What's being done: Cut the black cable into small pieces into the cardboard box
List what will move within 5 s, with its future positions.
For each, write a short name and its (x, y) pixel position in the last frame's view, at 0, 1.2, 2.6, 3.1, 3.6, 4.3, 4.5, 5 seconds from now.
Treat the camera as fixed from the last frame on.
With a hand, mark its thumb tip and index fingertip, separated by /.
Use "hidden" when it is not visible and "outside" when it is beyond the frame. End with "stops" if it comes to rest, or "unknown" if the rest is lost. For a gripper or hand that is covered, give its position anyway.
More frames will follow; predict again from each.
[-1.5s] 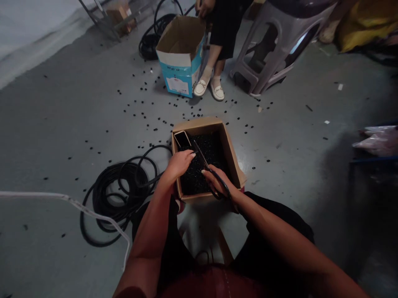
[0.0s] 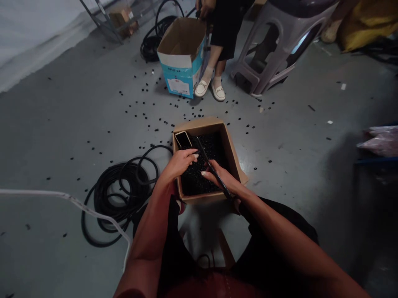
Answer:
large black-handled scissors: (211, 166) (212, 163) (211, 163) (211, 163) (212, 166) (218, 158) (213, 162) (211, 163)
left hand: (196, 155)/(201, 153) (196, 156)/(199, 154) (196, 155)/(198, 151) (195, 154)/(197, 158) (194, 156)/(193, 160) (191, 146)/(193, 143) (193, 148)/(196, 146) (197, 150)/(201, 150)
right hand: (202, 174)/(204, 167) (207, 169)/(209, 171) (205, 169)/(206, 169) (207, 170)/(209, 171) (207, 172)/(210, 174) (211, 162)/(211, 162) (207, 168)/(206, 163) (205, 172)/(205, 163)

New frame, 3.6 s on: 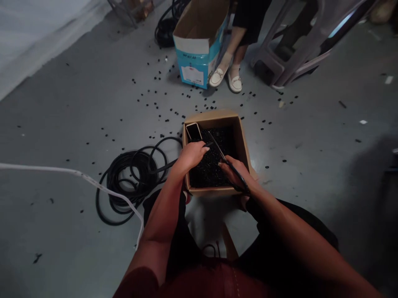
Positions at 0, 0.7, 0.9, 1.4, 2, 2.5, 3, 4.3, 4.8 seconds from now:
large black-handled scissors: (225, 160) (233, 151) (228, 156) (226, 156) (224, 159) (224, 162) (228, 156) (227, 157) (225, 159)
long coiled black cable: (143, 181) (148, 180) stops
left hand: (207, 148)/(206, 152) (206, 136)/(207, 134) (208, 139)/(211, 137) (212, 142)/(215, 142) (211, 146)/(212, 154) (209, 146)/(211, 151) (208, 140)/(210, 137) (212, 145)/(211, 152) (210, 148)/(205, 157)
right hand: (220, 165)/(223, 168) (226, 155)/(225, 155) (222, 161)/(220, 156) (219, 164)/(219, 156) (220, 167)/(222, 167) (219, 168)/(221, 169) (220, 162)/(222, 158) (224, 164)/(223, 164) (224, 168)/(222, 168)

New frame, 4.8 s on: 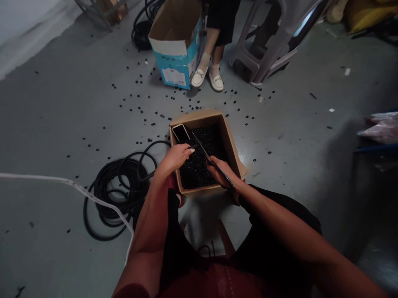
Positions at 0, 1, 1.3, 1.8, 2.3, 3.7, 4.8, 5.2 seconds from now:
left hand: (193, 149)/(189, 158) (195, 146)/(194, 152) (197, 148)/(195, 155) (198, 149)/(193, 158) (195, 150)/(189, 157) (199, 150)/(200, 156) (192, 152)/(192, 156) (192, 148)/(194, 150)

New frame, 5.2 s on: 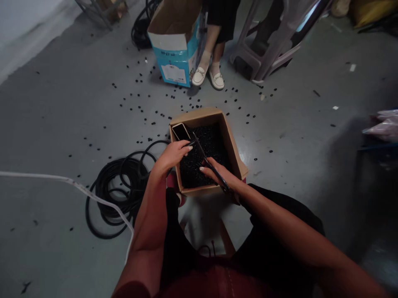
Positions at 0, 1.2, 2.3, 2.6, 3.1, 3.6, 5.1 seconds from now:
left hand: (191, 147)/(194, 149) (193, 151)/(189, 159) (190, 148)/(187, 155) (194, 149)/(193, 156) stops

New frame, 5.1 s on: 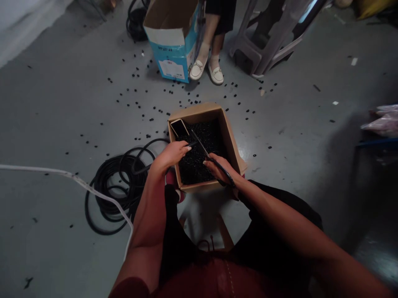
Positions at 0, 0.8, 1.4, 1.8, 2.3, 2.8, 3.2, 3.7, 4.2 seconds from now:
left hand: (189, 148)/(189, 154) (185, 145)/(184, 150) (190, 146)/(191, 151) (193, 147)/(193, 153) (192, 149)/(190, 154) (189, 152)/(187, 156) (187, 141)/(193, 139) (190, 146)/(196, 145) (191, 147)/(196, 148)

